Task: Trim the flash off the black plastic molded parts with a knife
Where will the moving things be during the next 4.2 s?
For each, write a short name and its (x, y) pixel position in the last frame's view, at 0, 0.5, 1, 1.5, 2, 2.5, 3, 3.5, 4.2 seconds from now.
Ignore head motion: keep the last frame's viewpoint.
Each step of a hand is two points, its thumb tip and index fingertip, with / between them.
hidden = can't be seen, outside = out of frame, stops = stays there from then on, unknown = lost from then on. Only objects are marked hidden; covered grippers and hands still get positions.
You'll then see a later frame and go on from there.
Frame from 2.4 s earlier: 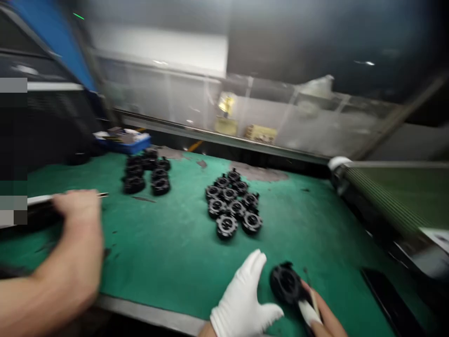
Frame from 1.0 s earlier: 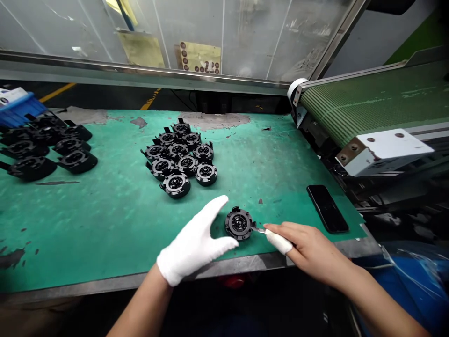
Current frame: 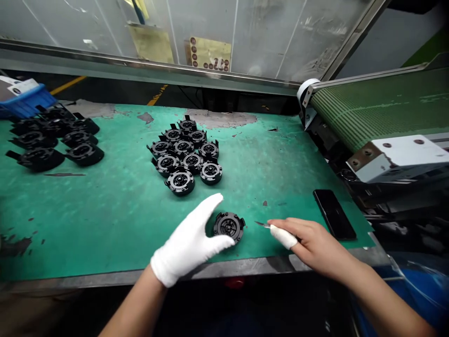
round black plastic molded part: (229, 227) (230, 227) (231, 242) (234, 239) (234, 239) (235, 240) (232, 237) stops
small trimming knife: (267, 226) (251, 220) (256, 236) (249, 241) (249, 240) (251, 241) (252, 240) (243, 239) (244, 230)
left hand: (228, 236)/(218, 197) (236, 240)/(226, 205) (234, 263)/(225, 214) (252, 256)/(232, 216) (253, 254)/(233, 217) (253, 256)/(233, 216) (246, 265)/(240, 212) (251, 249)/(228, 211) (252, 251)/(227, 213)
right hand: (281, 235)/(266, 226) (272, 219)/(257, 211) (273, 248)/(259, 240) (269, 250)/(252, 239) (269, 253)/(254, 239) (266, 250)/(253, 241) (268, 248)/(255, 240) (255, 243)/(246, 243) (261, 237)/(252, 232)

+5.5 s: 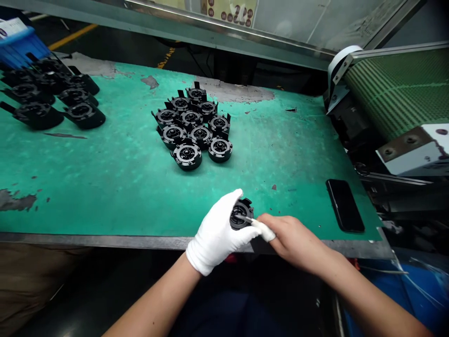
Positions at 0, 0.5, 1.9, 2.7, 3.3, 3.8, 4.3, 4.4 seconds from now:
small trimming knife: (250, 220) (253, 220) (254, 205) (257, 226) (255, 194) (261, 212) (262, 220) (261, 223)
left hand: (260, 229)/(240, 192) (259, 232)/(241, 192) (259, 227)/(237, 193) (259, 229)/(239, 196) (250, 263)/(234, 226) (258, 232)/(237, 193) (262, 235)/(243, 198) (262, 235)/(243, 199)
right hand: (267, 231)/(259, 233) (275, 231)/(271, 235) (273, 208)/(257, 203) (277, 239)/(259, 226) (267, 215)/(253, 199) (274, 219)/(262, 213) (278, 236)/(262, 226) (278, 237)/(262, 225)

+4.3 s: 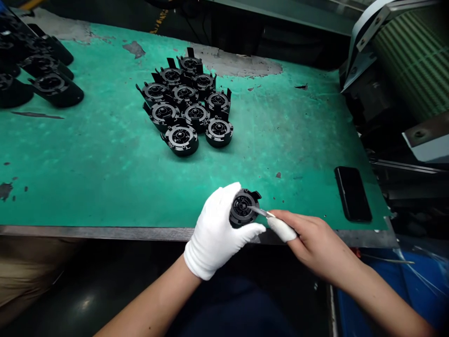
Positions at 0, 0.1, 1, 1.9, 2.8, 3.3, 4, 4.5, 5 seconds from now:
small trimming knife: (264, 213) (263, 215) (261, 191) (260, 224) (260, 210) (260, 203) (264, 207) (277, 212) (272, 238)
left hand: (264, 229)/(243, 189) (264, 229)/(244, 190) (243, 259)/(232, 227) (266, 228)/(246, 192) (267, 225)/(246, 190) (269, 224)/(251, 196) (269, 224)/(255, 203) (260, 226)/(242, 191) (265, 226)/(267, 235)
right hand: (281, 229)/(264, 219) (280, 231)/(263, 217) (274, 208)/(257, 195) (281, 235)/(260, 226) (276, 221)/(264, 209) (274, 212)/(264, 199) (276, 219)/(267, 209) (282, 228)/(265, 223) (277, 259)/(267, 272)

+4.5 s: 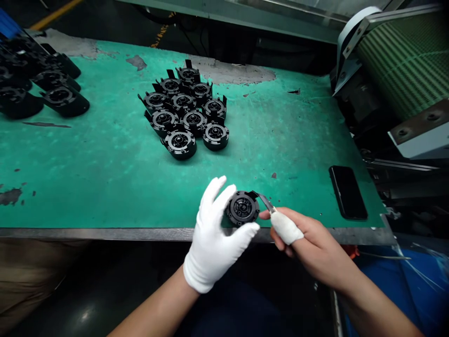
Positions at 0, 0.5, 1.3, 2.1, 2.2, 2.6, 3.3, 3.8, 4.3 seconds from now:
small trimming knife: (270, 208) (264, 232) (276, 240) (261, 205) (258, 207) (258, 206) (263, 218) (263, 214) (259, 217)
left hand: (254, 221)/(236, 188) (255, 219)/(257, 226) (273, 237)/(273, 232) (266, 225)/(238, 185) (265, 222)/(244, 190) (263, 220)/(246, 192) (267, 220)/(247, 194) (268, 221)/(251, 203) (250, 230)/(248, 190)
right hand: (275, 223)/(259, 219) (269, 251)/(261, 264) (276, 241)/(260, 264) (276, 213)/(264, 204) (273, 214)/(261, 206) (272, 214)/(261, 204) (279, 226)/(267, 215) (280, 226)/(269, 214) (274, 220)/(263, 215)

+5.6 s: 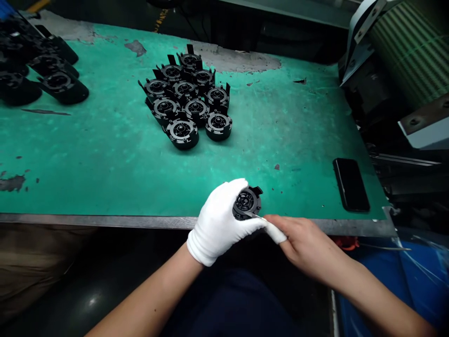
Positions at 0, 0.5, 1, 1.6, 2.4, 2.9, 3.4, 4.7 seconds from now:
round black plastic molded part: (246, 202) (243, 204) (245, 204) (242, 204) (238, 196) (239, 194) (240, 195) (235, 197)
small trimming knife: (258, 217) (257, 218) (257, 213) (257, 217) (259, 194) (255, 188) (252, 190) (250, 208)
left hand: (266, 225)/(245, 182) (266, 224)/(247, 183) (268, 226)/(249, 185) (252, 216)/(248, 180) (251, 208)/(238, 174) (254, 207)/(242, 173) (255, 206)/(242, 174) (247, 210)/(231, 171)
right hand: (276, 232)/(260, 227) (277, 232)/(258, 225) (275, 224)/(258, 214) (276, 225)/(261, 224) (272, 200)/(261, 195) (273, 191)/(258, 186) (266, 194)/(255, 189) (272, 221)/(249, 206)

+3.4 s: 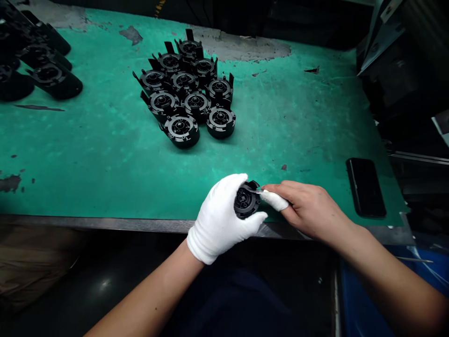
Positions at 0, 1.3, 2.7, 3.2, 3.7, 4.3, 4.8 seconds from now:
round black plastic molded part: (246, 199) (240, 202) (243, 204) (235, 205) (236, 203) (232, 203) (232, 208)
small trimming knife: (259, 193) (256, 213) (253, 213) (264, 228) (242, 233) (236, 242) (230, 250)
left hand: (262, 212)/(248, 177) (253, 216)/(237, 173) (258, 223)/(249, 176) (251, 218)/(229, 175) (254, 217)/(226, 176) (253, 217)/(216, 174) (253, 227)/(219, 185)
right hand: (274, 198)/(262, 192) (280, 229)/(255, 211) (280, 222)/(259, 224) (267, 234)/(259, 246) (243, 243)/(236, 247) (206, 303)/(204, 303) (233, 251)/(219, 271)

